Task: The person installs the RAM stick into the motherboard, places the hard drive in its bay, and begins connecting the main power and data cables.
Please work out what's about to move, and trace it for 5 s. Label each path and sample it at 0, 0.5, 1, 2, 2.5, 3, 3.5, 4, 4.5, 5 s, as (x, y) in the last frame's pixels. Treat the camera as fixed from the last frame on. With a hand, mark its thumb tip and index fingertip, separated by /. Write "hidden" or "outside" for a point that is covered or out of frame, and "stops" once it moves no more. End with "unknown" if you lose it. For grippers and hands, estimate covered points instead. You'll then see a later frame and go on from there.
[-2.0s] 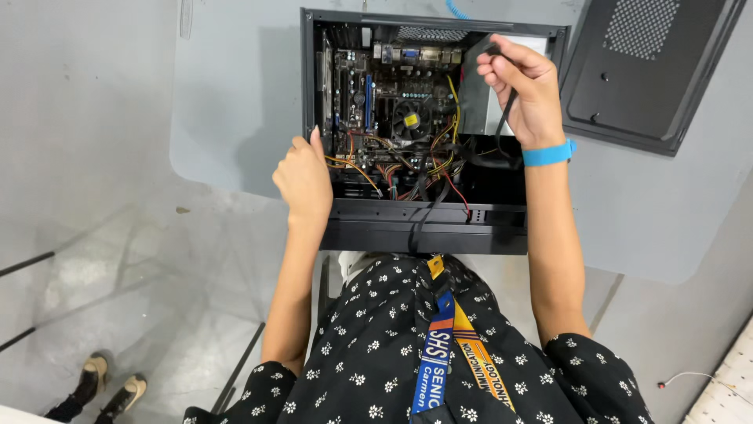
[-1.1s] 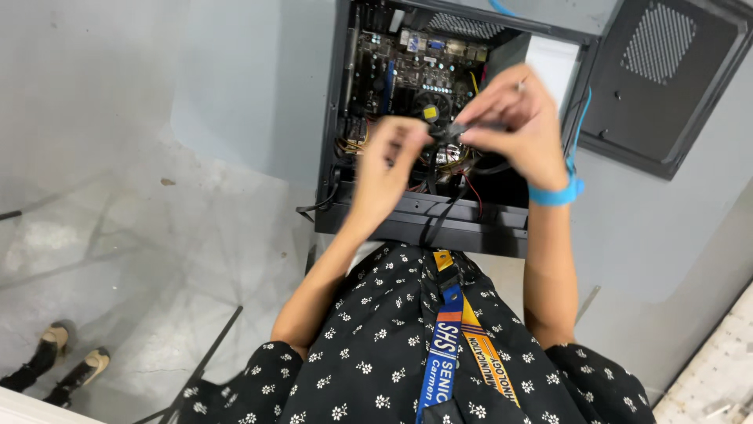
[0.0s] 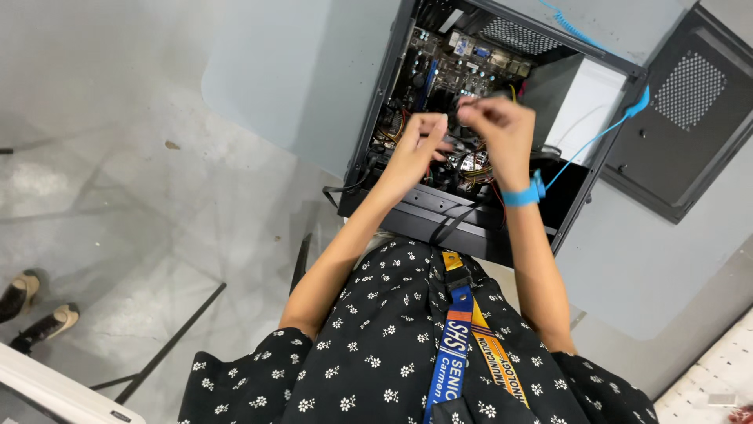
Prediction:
flat black cable with connectors: (465, 110) (414, 36) (409, 35) (410, 41) (410, 39) (412, 36) (409, 38) (411, 40) (408, 39) (460, 82)
left hand: (445, 129)/(445, 128) (358, 161)/(346, 143) (357, 160)/(345, 146) (352, 160)/(345, 151) (352, 159)/(345, 149) (353, 157)/(345, 149) (354, 154)/(347, 147) (355, 156)/(346, 151) (356, 156)/(345, 150) (391, 168)/(347, 135)
right hand: (454, 116)/(464, 121) (391, 32)/(387, 22) (395, 44)/(391, 19) (401, 63)/(387, 33) (400, 48)/(401, 59) (393, 39)/(385, 43) (386, 42)/(385, 43) (387, 43)/(387, 44) (376, 72)/(387, 43) (480, 99)/(466, 88)

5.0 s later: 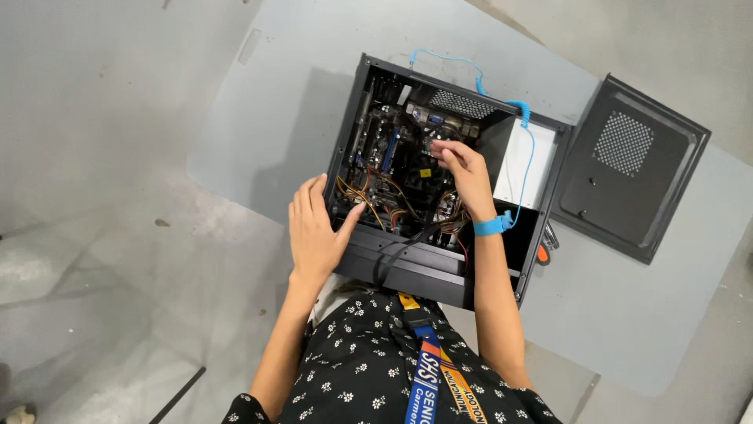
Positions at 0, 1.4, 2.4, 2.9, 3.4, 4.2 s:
flat black cable with connectors: (428, 144) (391, 145) (418, 121) (416, 122) (409, 125) (400, 121)
left hand: (365, 213)/(327, 184) (382, 174)/(385, 157) (412, 143)/(407, 133) (416, 147)/(410, 131) (416, 145)/(399, 127) (393, 129)/(393, 123)
right hand: (445, 158)/(434, 148) (381, 168)/(389, 154) (424, 131)/(433, 125) (426, 128)/(432, 125) (419, 129)/(434, 134) (406, 138)/(394, 121)

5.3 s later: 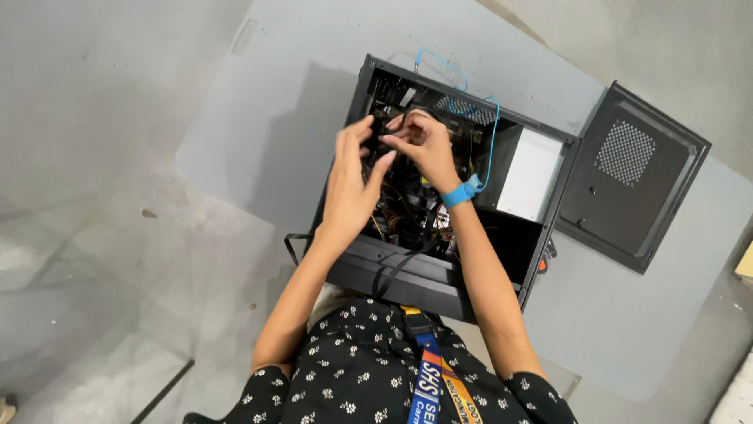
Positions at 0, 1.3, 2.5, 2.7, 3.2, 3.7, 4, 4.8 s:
flat black cable with connectors: (394, 125) (444, 124) (442, 109) (412, 112) (392, 123) (391, 138) stops
left hand: (391, 159)/(372, 126) (333, 185)/(325, 173) (332, 182)/(333, 178) stops
right hand: (380, 145)/(393, 138) (451, 137)/(437, 129) (442, 123)/(442, 104) (381, 137)/(400, 116) (353, 149)/(362, 142) (359, 158)/(367, 125) (361, 160)/(369, 123) (350, 153)/(361, 140)

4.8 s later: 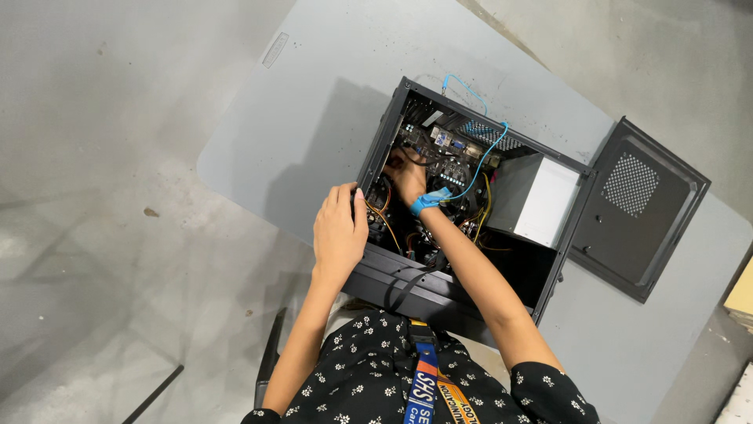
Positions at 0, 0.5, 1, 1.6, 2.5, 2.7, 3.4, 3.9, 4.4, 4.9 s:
right hand: (370, 170)/(382, 158) (371, 168)/(383, 157) (373, 170)/(386, 156) (383, 158)/(396, 161) (377, 163)/(392, 157) (377, 162)/(392, 157) (374, 169)/(387, 160) stops

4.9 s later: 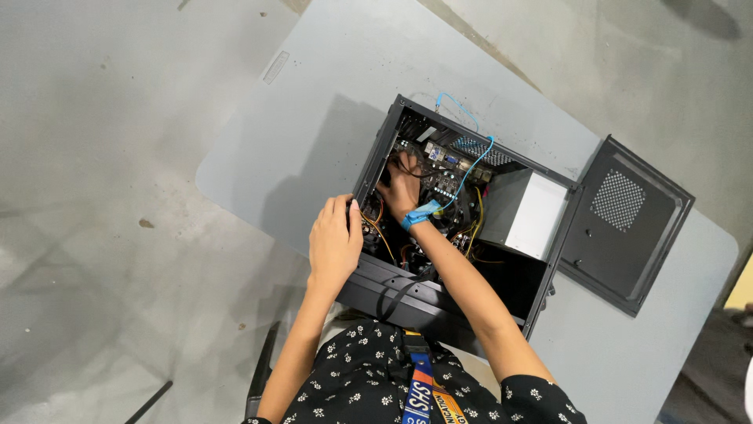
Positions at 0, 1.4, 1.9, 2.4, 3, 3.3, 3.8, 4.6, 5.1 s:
right hand: (370, 185)/(383, 173) (382, 180)/(395, 174) (384, 166)/(397, 165) (374, 179)/(385, 176) (375, 174)/(388, 170) (375, 176)/(383, 168) (373, 185)/(383, 174) (374, 179)/(386, 173) (372, 187)/(384, 179)

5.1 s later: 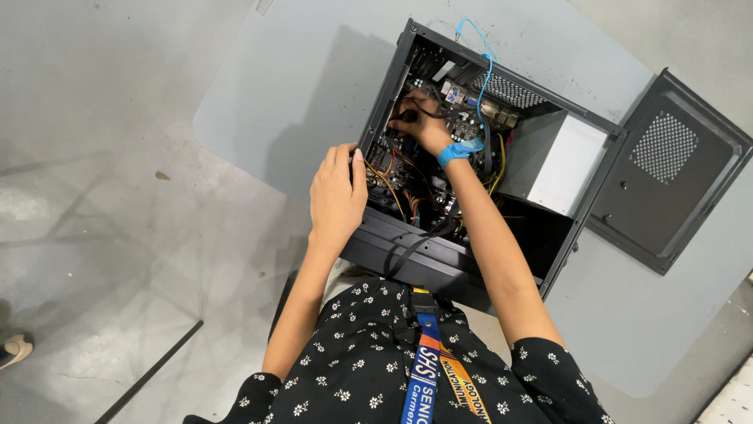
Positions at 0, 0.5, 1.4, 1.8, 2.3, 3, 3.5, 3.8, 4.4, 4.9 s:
flat black cable with connectors: (421, 106) (422, 119) (443, 104) (439, 94) (419, 105) (406, 112) stops
right hand: (376, 135)/(390, 126) (426, 127)/(411, 123) (433, 109)/(458, 101) (444, 103)/(442, 98) (395, 119)/(397, 108) (382, 138)/(382, 120) (380, 136)/(383, 114) (379, 135)/(382, 113) (380, 134)/(383, 116) (379, 130)/(377, 118)

